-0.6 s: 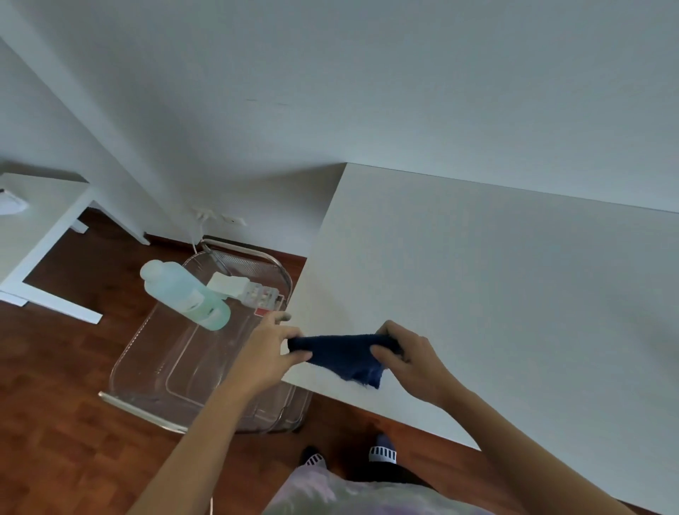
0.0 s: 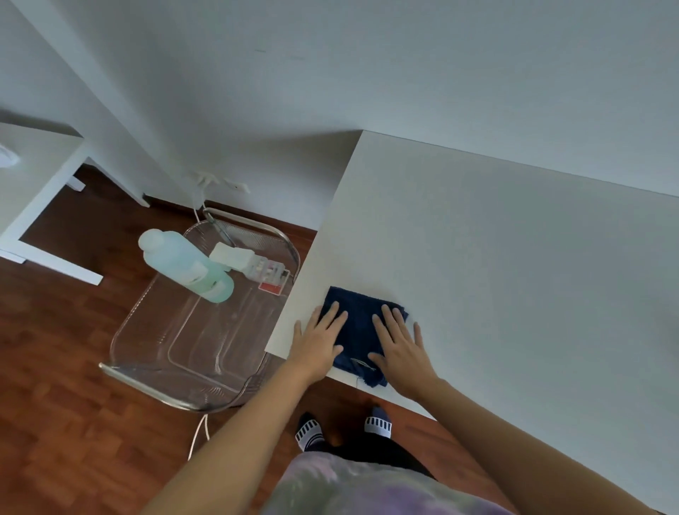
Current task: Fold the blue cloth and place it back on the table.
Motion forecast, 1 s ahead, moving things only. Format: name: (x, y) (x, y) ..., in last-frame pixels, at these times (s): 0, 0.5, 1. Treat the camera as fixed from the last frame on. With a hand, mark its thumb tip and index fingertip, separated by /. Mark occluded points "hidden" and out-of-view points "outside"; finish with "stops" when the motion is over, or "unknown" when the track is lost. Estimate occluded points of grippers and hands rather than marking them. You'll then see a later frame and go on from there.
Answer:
blue cloth: (359, 331) (355, 345) (355, 345)
left hand: (340, 342)/(344, 307) (245, 310)/(234, 295) (179, 290)/(190, 292)
right hand: (370, 349)/(377, 313) (303, 303)/(297, 283) (216, 268)/(212, 260)

